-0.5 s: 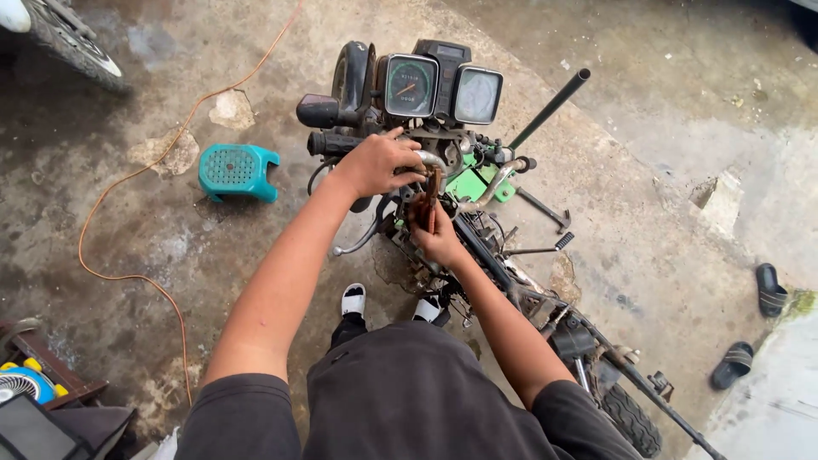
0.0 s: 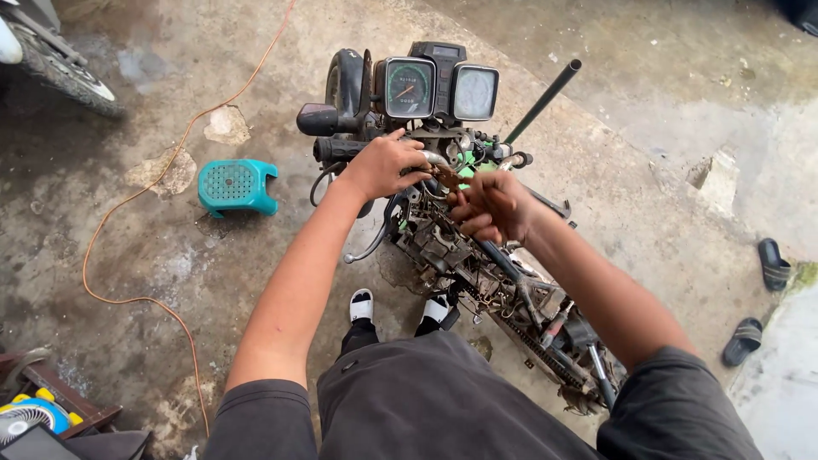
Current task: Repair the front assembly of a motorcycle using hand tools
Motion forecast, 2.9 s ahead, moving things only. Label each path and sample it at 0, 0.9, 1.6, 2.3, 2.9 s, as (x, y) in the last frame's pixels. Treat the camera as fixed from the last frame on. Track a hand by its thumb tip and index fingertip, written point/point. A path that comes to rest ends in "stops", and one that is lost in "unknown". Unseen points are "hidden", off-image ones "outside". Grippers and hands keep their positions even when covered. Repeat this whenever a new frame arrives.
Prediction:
rusty pliers with reddish handles: (458, 188) (448, 209) (450, 211) (456, 213) (442, 202)
right hand: (474, 194)/(459, 200) (446, 226)/(440, 215) (452, 222)/(440, 223) (457, 226)/(438, 235) (435, 234)/(430, 208)

